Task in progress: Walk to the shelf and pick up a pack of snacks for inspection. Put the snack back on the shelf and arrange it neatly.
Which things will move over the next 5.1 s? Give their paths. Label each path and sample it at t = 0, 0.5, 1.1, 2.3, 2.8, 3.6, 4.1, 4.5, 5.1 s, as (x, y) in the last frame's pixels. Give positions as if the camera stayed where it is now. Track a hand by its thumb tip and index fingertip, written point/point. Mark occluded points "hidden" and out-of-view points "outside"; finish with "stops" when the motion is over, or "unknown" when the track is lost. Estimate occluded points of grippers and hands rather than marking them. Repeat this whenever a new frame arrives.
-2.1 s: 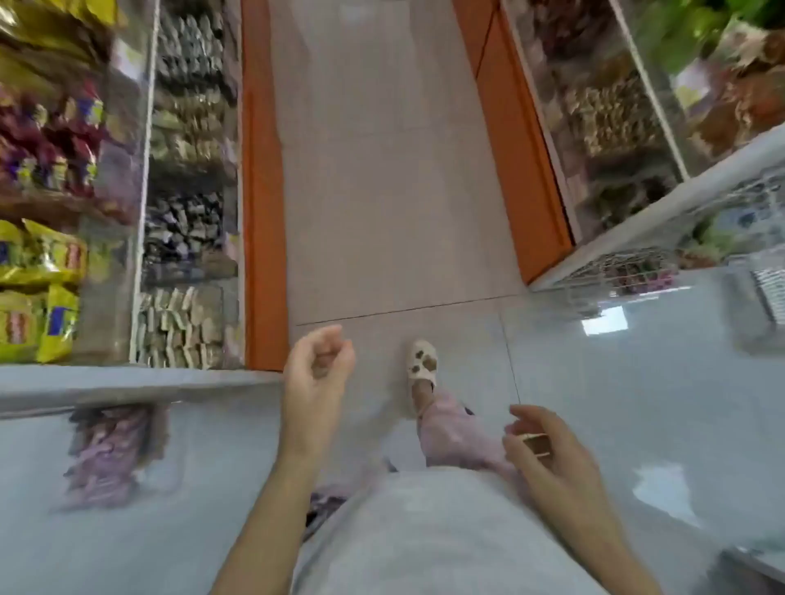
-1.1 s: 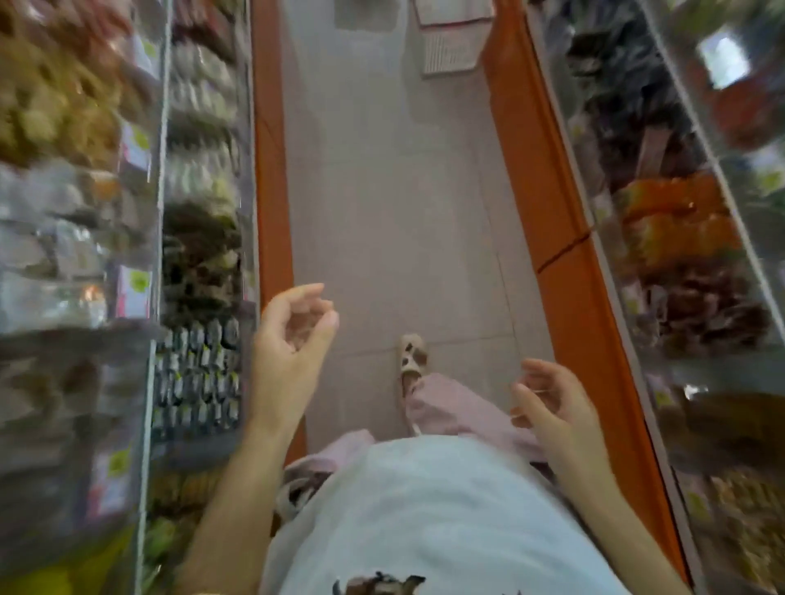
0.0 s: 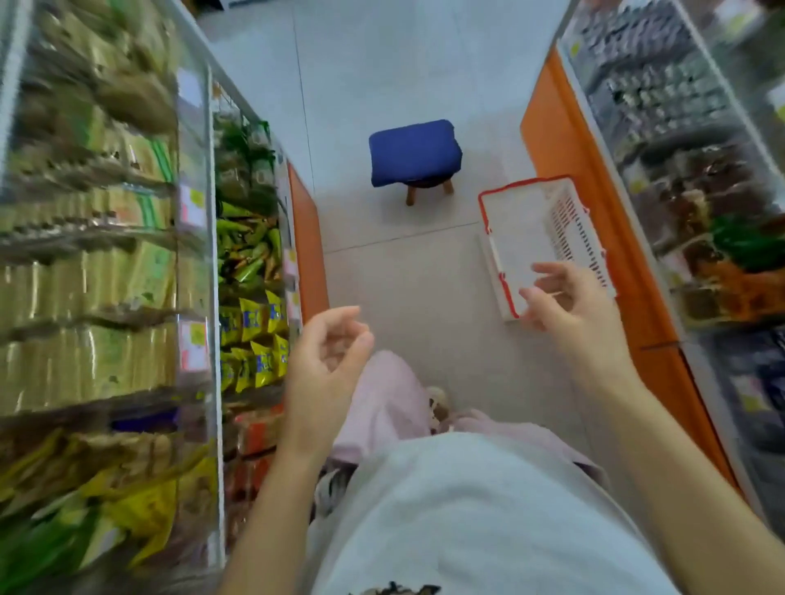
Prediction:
cartoon-printed snack bar: hidden hidden hidden (584, 26) (591, 0) (580, 18) (582, 9) (587, 12) (581, 16)
left hand: (366, 335)/(361, 310) outside outside (573, 19)/outside (577, 4)/outside (562, 20)/(577, 17) (574, 3)/(584, 1) (578, 3)/outside (576, 9)/(588, 1)
right hand: (526, 287)/(528, 264) (516, 64)/(524, 46) outside (590, 18)/(596, 20) outside (607, 19)/(603, 18) (592, 18)/(595, 16) (603, 12)/(606, 13) (595, 20)/(592, 15)

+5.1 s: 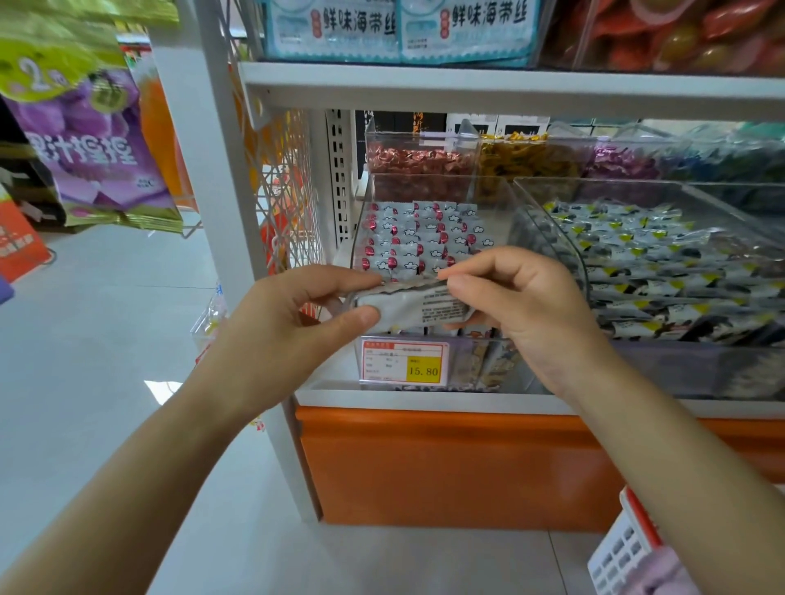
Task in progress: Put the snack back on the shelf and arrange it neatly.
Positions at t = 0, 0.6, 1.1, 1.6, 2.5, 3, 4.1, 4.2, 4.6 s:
cartoon-printed snack bar: (411, 305) (397, 331) (403, 327) (410, 305) (378, 293) (370, 316) hidden hidden hidden
cartoon-printed snack bar: hidden hidden hidden hidden hidden hidden (394, 263) (391, 265) (410, 276)
left hand: (376, 305)/(388, 268) (372, 300)/(373, 312) (360, 298)/(379, 312) (372, 316)/(388, 290) (349, 284)/(356, 244) (336, 289)/(354, 250) (313, 242)/(337, 285) (315, 248)/(325, 290) (353, 282)/(377, 282)
right hand: (444, 283)/(436, 278) (429, 293)/(421, 304) (446, 289)/(432, 307) (458, 267)/(437, 292) (361, 300)/(374, 273) (368, 270)/(369, 265) (460, 276)/(453, 256) (454, 275)/(451, 260) (470, 246)/(456, 262)

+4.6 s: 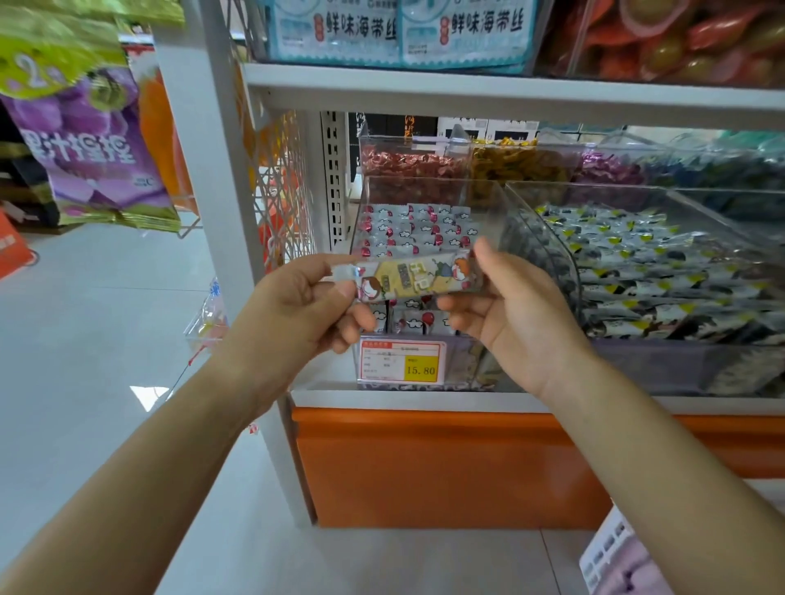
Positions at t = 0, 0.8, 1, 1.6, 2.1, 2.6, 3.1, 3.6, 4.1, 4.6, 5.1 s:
cartoon-printed snack bar: (408, 276) (403, 293) (415, 303) (403, 309) (408, 309) (406, 273) (415, 274) (424, 254) (408, 261) (376, 273) hidden
left hand: (353, 282)/(376, 282) (372, 286)/(378, 259) (395, 291)/(389, 277) (374, 281)/(376, 292) (361, 274)/(384, 278) (361, 258)/(376, 277) (360, 240)/(387, 278) (343, 235)/(355, 242) (368, 311)/(369, 298) (354, 295)/(362, 276) (354, 285)/(360, 258)
right hand: (467, 247)/(453, 263) (429, 282)/(426, 268) (438, 272)/(436, 282) (432, 274)/(427, 284) (451, 287)/(438, 299) (458, 248)/(434, 270) (462, 261)/(441, 273) (476, 242)/(466, 243) (429, 228)/(424, 221) (365, 261)/(376, 260) (363, 275)/(371, 277)

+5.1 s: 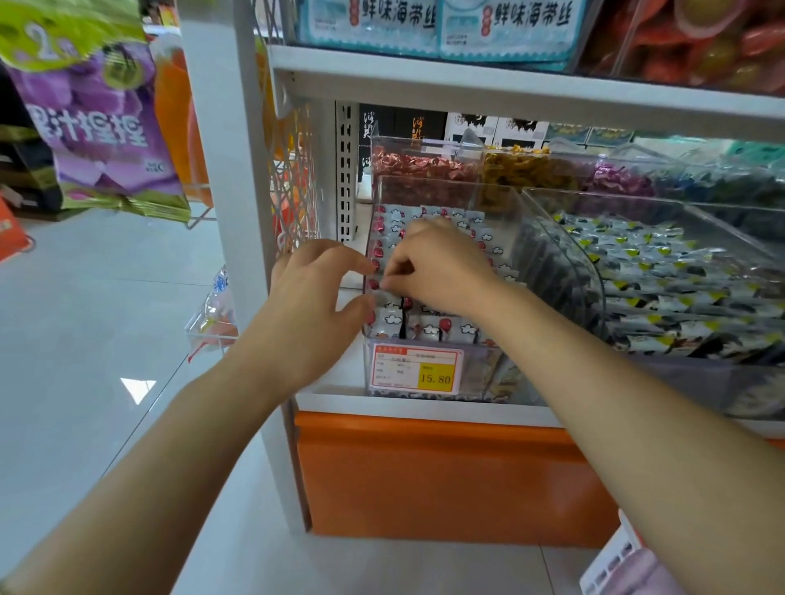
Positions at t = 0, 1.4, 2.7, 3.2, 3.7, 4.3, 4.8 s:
cartoon-printed snack bar: hidden (425, 268) (434, 316) (432, 297) (482, 263) (474, 259) (397, 270)
left hand: (371, 287)/(377, 259) (366, 251)/(384, 258) (402, 293)/(408, 300) (390, 267)/(399, 294) (412, 280)/(398, 265) (411, 291)/(393, 280) (387, 297)/(383, 279)
right hand: (377, 276)/(384, 279) (487, 272)/(472, 260) (462, 279)/(457, 285) (469, 312)/(453, 258) (503, 247)/(507, 242) (493, 243)/(503, 231) (378, 270)/(399, 281)

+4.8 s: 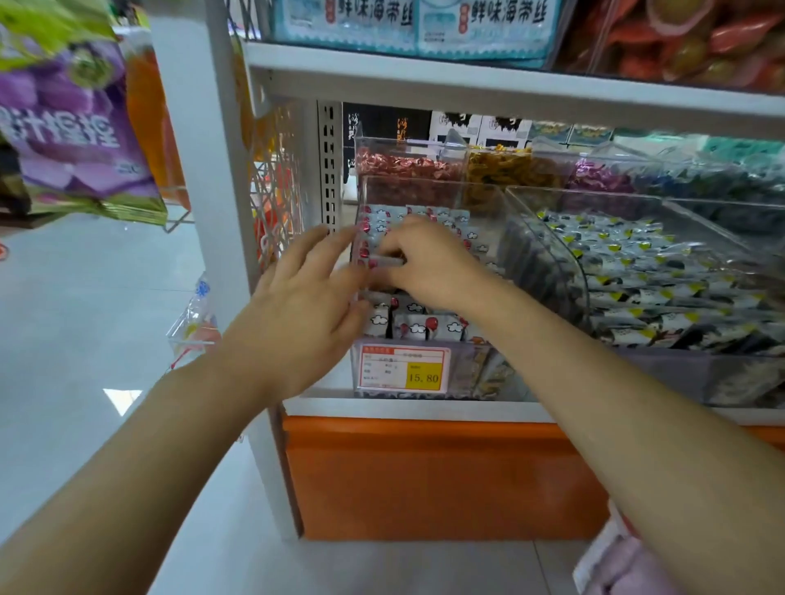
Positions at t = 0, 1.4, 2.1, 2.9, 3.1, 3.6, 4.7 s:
cartoon-printed snack bar: hidden (460, 262) (463, 272) (462, 295) (462, 296) (450, 302) (476, 249)
left hand: (373, 297)/(369, 279) (397, 252)/(411, 273) (389, 267)/(426, 249) (420, 273)/(434, 281) (420, 269)/(429, 284) (405, 265)/(410, 288) (394, 280)/(380, 262)
right hand: (364, 270)/(385, 281) (519, 253)/(515, 253) (521, 266)/(522, 278) (487, 264)/(489, 276) (488, 265)/(487, 278) (484, 272)/(478, 281) (494, 239)/(499, 225)

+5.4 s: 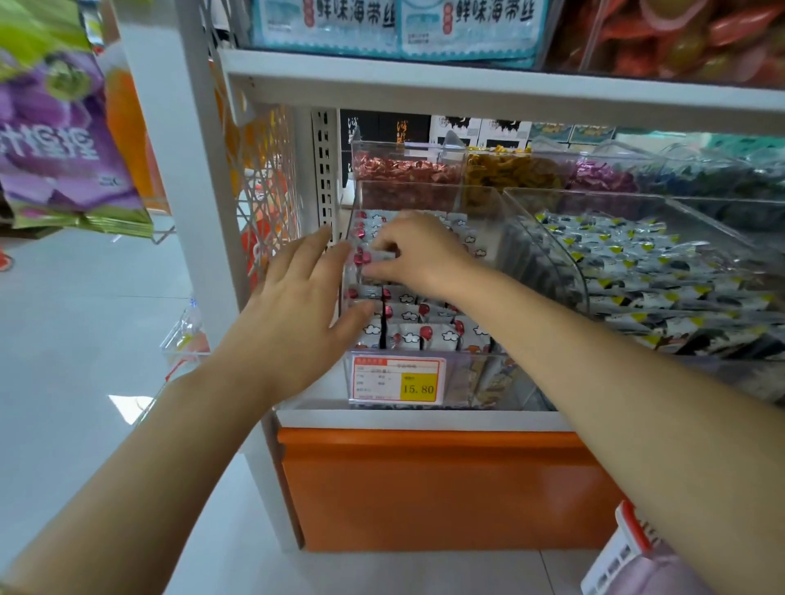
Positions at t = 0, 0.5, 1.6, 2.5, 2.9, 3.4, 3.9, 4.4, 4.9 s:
cartoon-printed snack bar: hidden hidden (453, 279) (464, 302) (480, 316) (471, 321) (454, 263) (380, 229) (370, 228)
left hand: (371, 299)/(347, 232) (370, 291)/(347, 230) (375, 260)/(391, 315) (424, 298)/(432, 256) (451, 310)/(442, 299) (450, 300)/(439, 307) (411, 256)/(389, 213) (396, 305)/(357, 222) (400, 301)/(360, 221)
right hand: (359, 262)/(369, 254) (351, 257)/(359, 258) (519, 297)/(504, 263) (505, 285)/(495, 264) (508, 282)/(498, 286) (498, 286)/(491, 290) (490, 256)/(496, 248) (368, 229)/(379, 208) (377, 216)/(380, 226)

